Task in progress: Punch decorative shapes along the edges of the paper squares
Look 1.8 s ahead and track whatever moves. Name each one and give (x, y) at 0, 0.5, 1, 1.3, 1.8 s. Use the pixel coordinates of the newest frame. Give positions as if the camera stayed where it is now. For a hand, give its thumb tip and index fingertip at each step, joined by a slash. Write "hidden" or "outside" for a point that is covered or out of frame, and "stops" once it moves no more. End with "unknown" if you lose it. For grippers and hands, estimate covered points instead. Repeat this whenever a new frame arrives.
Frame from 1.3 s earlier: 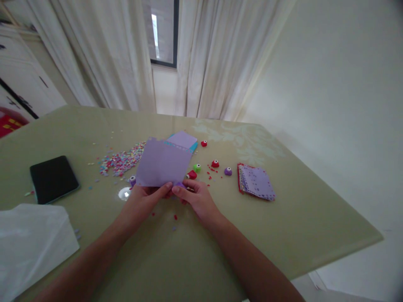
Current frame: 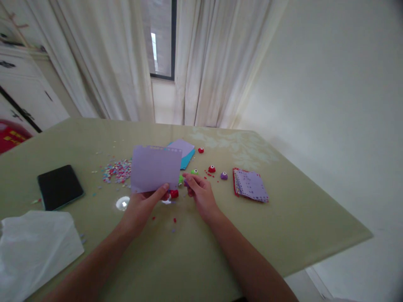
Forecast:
lavender paper square with punched edges: (156, 169) (158, 170) (157, 169) (156, 171) (160, 179)
left hand: (169, 185)/(166, 192) (172, 186)/(167, 191) (177, 189)/(171, 187) (177, 190)/(169, 194) (167, 188)/(164, 200)
right hand: (185, 176)/(182, 177) (179, 182)/(182, 176) (185, 176)/(186, 174) (182, 183)/(185, 176) (190, 182)/(188, 176)

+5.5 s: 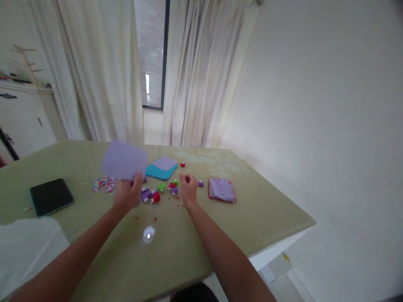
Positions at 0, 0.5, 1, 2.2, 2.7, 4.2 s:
lavender paper square with punched edges: (125, 161) (138, 204) (163, 185) (145, 173) (139, 172) (172, 196)
right hand: (182, 175)/(184, 182) (162, 189)/(162, 200) (175, 182)/(178, 189) (173, 188)/(177, 185) (170, 193)/(171, 193) (169, 181)/(171, 180)

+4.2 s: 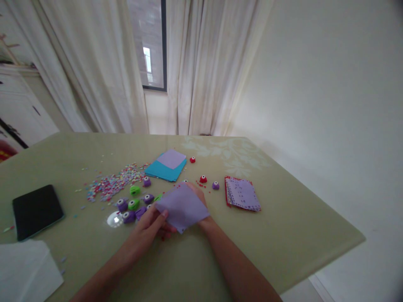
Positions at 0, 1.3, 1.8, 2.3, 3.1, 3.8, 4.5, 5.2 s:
lavender paper square with punched edges: (183, 206) (155, 180) (155, 183) (153, 190) (158, 194) (160, 195) (159, 193) (155, 190)
red craft punch: hidden (170, 205) (171, 202) (171, 202) (169, 208) (169, 209) (177, 200) (182, 193)
left hand: (170, 209)/(169, 211) (158, 202)/(156, 209) (158, 202)/(158, 208) (159, 203)/(158, 209) (165, 206)/(161, 216) (165, 207)/(163, 217) (161, 206)/(160, 212) (158, 206)/(158, 207)
right hand: (178, 184)/(180, 181) (169, 208)/(171, 203) (168, 206)/(172, 201) (167, 206)/(171, 200) (164, 208)/(166, 210) (163, 208)/(166, 212) (175, 196)/(176, 202) (180, 190)/(182, 191)

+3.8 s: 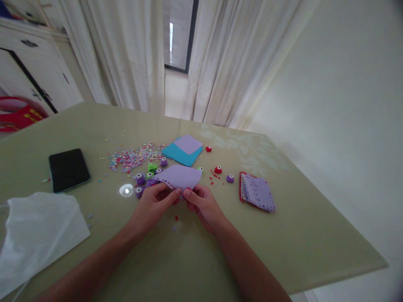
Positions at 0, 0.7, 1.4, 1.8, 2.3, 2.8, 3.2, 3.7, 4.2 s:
lavender paper square with punched edges: (179, 177) (178, 174) (174, 171) (166, 170) (176, 174) (174, 166) (171, 163) (166, 162) (172, 163)
red craft punch: (187, 192) (196, 185) (199, 179) (207, 181) stops
purple craft punch: (230, 178) (230, 178) (230, 178) (231, 177) (233, 177) (187, 190) (179, 190) (189, 183) (186, 189)
left hand: (184, 190)/(179, 198) (180, 188)/(177, 193) (176, 187)/(175, 188) (169, 189)/(161, 198) (171, 185)/(166, 188) (180, 185)/(177, 187) (177, 183)/(175, 185) (172, 179)/(168, 179) (178, 182)/(173, 182)
right hand: (183, 190)/(182, 194) (195, 181)/(193, 187) (199, 176)/(199, 177) (215, 171)/(215, 169) (224, 170)/(224, 172) (183, 188)/(188, 186) (175, 195)/(183, 183) (192, 181)/(188, 180) (185, 189)/(185, 185)

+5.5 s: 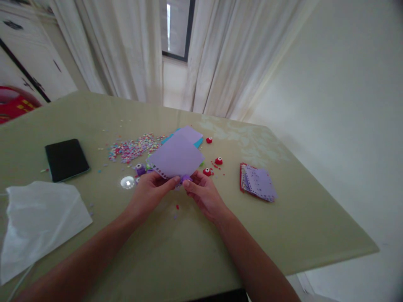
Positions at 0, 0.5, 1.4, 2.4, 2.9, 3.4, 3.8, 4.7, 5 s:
lavender paper square with punched edges: (176, 157) (178, 161) (176, 156) (162, 146) (171, 153) (165, 149) (165, 149) (168, 146) (170, 149)
red craft punch: (207, 172) (207, 172) (207, 172) (207, 172) (207, 172) (207, 172) (191, 170) (187, 167) hidden
purple craft punch: (185, 180) (184, 181) (198, 173) (230, 165) (222, 170) (191, 180) (186, 178) stops
green craft punch: (201, 162) (201, 162) (201, 162) (201, 162) (201, 162) (201, 162) (201, 162) (191, 174) (191, 178)
left hand: (182, 178)/(179, 180) (184, 180)/(182, 177) (182, 176)/(178, 175) (173, 169)/(165, 170) (171, 167)/(166, 171) (164, 165)/(160, 168) (165, 164)/(160, 169) (168, 163)/(165, 169) (175, 171)/(171, 178)
right hand: (182, 182)/(183, 177) (182, 179)/(182, 183) (199, 168)/(197, 174) (217, 162)/(222, 163) (217, 166)/(218, 156) (182, 179)/(183, 169) (196, 167)/(197, 162) (191, 175)/(189, 168) (183, 184)/(186, 172)

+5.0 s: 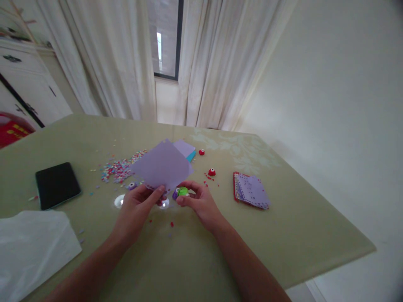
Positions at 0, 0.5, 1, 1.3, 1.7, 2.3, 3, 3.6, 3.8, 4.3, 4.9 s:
lavender paper square with punched edges: (162, 165) (164, 174) (163, 182) (168, 174) (169, 178) (170, 177) (169, 178) (169, 180) (168, 176) (170, 175) (162, 168)
green craft punch: (183, 193) (185, 192) (182, 190) (179, 195) (180, 198) (179, 200) (178, 196) (178, 197) (180, 195) (200, 187) (195, 189)
left hand: (167, 187)/(163, 195) (175, 194)/(170, 199) (176, 196)/(172, 193) (175, 195)/(173, 202) (177, 197)/(177, 194) (178, 197)/(177, 197) (178, 198)/(179, 198) (178, 197)/(180, 198) (176, 196)/(175, 199) (168, 189)/(163, 199) (166, 188)/(161, 197)
right hand: (175, 200)/(179, 187) (177, 197)/(182, 191) (182, 188)/(184, 190) (179, 191)/(181, 197) (179, 189)/(182, 198) (177, 192)/(183, 202) (175, 194)/(181, 204) (174, 193)/(181, 205) (176, 192)/(182, 200) (192, 183)/(193, 185) (210, 180)/(210, 172)

